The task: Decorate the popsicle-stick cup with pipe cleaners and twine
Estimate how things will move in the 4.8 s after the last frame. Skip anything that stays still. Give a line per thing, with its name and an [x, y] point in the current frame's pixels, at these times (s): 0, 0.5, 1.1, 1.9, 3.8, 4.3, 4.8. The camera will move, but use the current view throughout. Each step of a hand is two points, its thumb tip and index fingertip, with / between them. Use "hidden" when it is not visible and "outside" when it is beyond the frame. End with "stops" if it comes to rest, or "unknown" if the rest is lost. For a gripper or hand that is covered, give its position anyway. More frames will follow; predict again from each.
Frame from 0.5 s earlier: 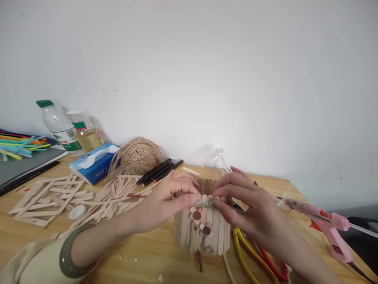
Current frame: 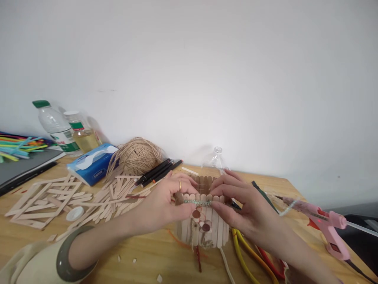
popsicle-stick cup: [203, 215] [200, 201] [198, 212] [201, 212] [191, 197] [201, 214] [188, 183]
silver tinsel pipe cleaner: [207, 204] [217, 191] [219, 195] [208, 198] [205, 159] [226, 178] [251, 182]
pink hot glue gun: [324, 222] [324, 222] [324, 222] [324, 222] [324, 222] [316, 233] [307, 247]
left hand: [196, 206]/[200, 210] [193, 193]/[195, 195] [190, 190]/[196, 192] [194, 196]/[202, 204] [196, 180]/[192, 178] [202, 201]/[194, 189] [193, 197]/[196, 195]
right hand: [211, 200]/[214, 209] [213, 199]/[209, 176] [214, 201]/[216, 190] [209, 197]/[213, 203] unknown

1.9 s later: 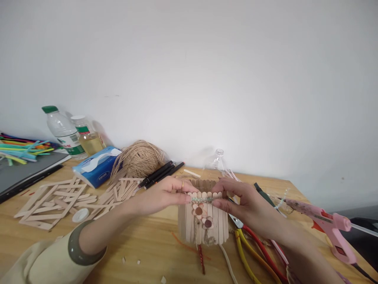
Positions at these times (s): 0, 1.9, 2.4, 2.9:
popsicle-stick cup: [203, 213] [193, 199] [203, 215] [190, 185]
silver tinsel pipe cleaner: [210, 200] [206, 161] [227, 179] [251, 183]
pink hot glue gun: [327, 222] [327, 222] [317, 234] [307, 246]
left hand: [196, 198]/[203, 205] [198, 181]/[194, 179] [204, 202]/[196, 191] [195, 199]/[198, 197]

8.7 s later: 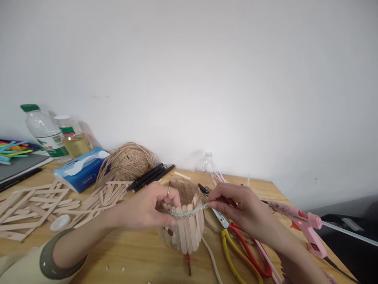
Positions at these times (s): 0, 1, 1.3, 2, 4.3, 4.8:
popsicle-stick cup: [184, 217] [188, 230] [187, 214] [186, 199] [191, 183] [182, 188]
silver tinsel pipe cleaner: [204, 207] [197, 225] [194, 213] [193, 205] [220, 173] [210, 187]
left hand: [178, 225]/[174, 219] [176, 236]/[170, 231] [177, 226]/[182, 214] [185, 207]/[182, 211] [187, 205]/[174, 207] [184, 208]/[178, 206]
right hand: [209, 201]/[209, 208] [201, 217]/[204, 209] [200, 208]/[204, 203] [197, 203]/[201, 201] unknown

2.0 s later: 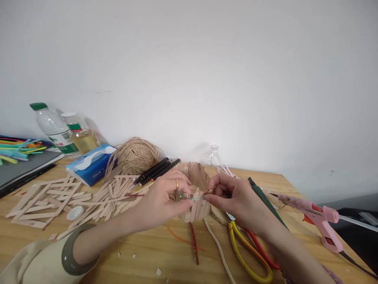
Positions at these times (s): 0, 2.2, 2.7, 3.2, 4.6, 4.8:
popsicle-stick cup: [192, 192] [197, 176] [188, 181] [189, 179] [186, 189] [186, 190]
silver tinsel pipe cleaner: [200, 198] [228, 166] [217, 181] [211, 189] [192, 158] [197, 158]
pink hot glue gun: [316, 215] hidden hidden hidden [231, 219] [224, 220]
left hand: [192, 200]/[189, 204] [194, 198]/[180, 200] [190, 201]/[184, 199] [197, 204]/[199, 190] [191, 190]/[190, 192] [192, 190]/[191, 191]

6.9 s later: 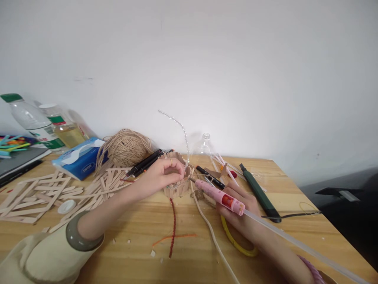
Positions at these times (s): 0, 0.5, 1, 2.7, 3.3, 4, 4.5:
popsicle-stick cup: [176, 177] [177, 178] [177, 176] [178, 189] [179, 183] [180, 182] [181, 194]
silver tinsel pipe cleaner: [187, 147] [188, 147] [197, 150] [190, 173] [191, 170] [195, 172] [192, 183]
pink hot glue gun: [220, 197] [222, 194] [316, 182] [293, 193] stops
left hand: [183, 177]/[182, 179] [182, 178]/[182, 179] [186, 177]/[185, 179] [178, 195]/[175, 189] [177, 186]/[178, 181] [175, 189]/[182, 185] [176, 200]/[181, 192]
right hand: [219, 198]/[223, 208] [218, 195]/[212, 194] [280, 185]/[276, 191] unknown

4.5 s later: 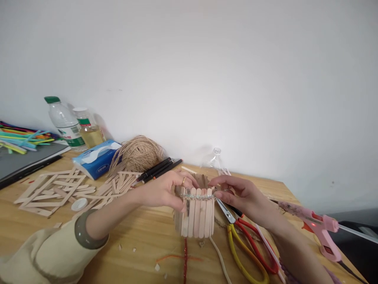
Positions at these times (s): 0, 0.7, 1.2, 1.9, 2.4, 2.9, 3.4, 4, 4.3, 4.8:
popsicle-stick cup: [195, 208] [196, 217] [197, 218] [191, 217] [190, 219] [196, 208] [197, 200] [201, 195] stops
silver tinsel pipe cleaner: [206, 198] [207, 204] [208, 205] [205, 206] [206, 207] [209, 195] [201, 170] [202, 176] stops
left hand: [191, 214]/[195, 206] [195, 201]/[193, 204] [195, 201]/[190, 207] [201, 207]/[197, 208] [207, 206]/[202, 209] [205, 208]/[194, 207] [199, 180]/[195, 183] [195, 198]/[208, 177] [194, 190]/[205, 176] [195, 192]/[206, 179]
right hand: [213, 191]/[207, 186] [215, 200]/[215, 203] [214, 200]/[215, 202] [208, 201]/[211, 204] [206, 201]/[208, 205] [211, 194]/[208, 187] [200, 207]/[210, 168] [200, 196]/[204, 170] stops

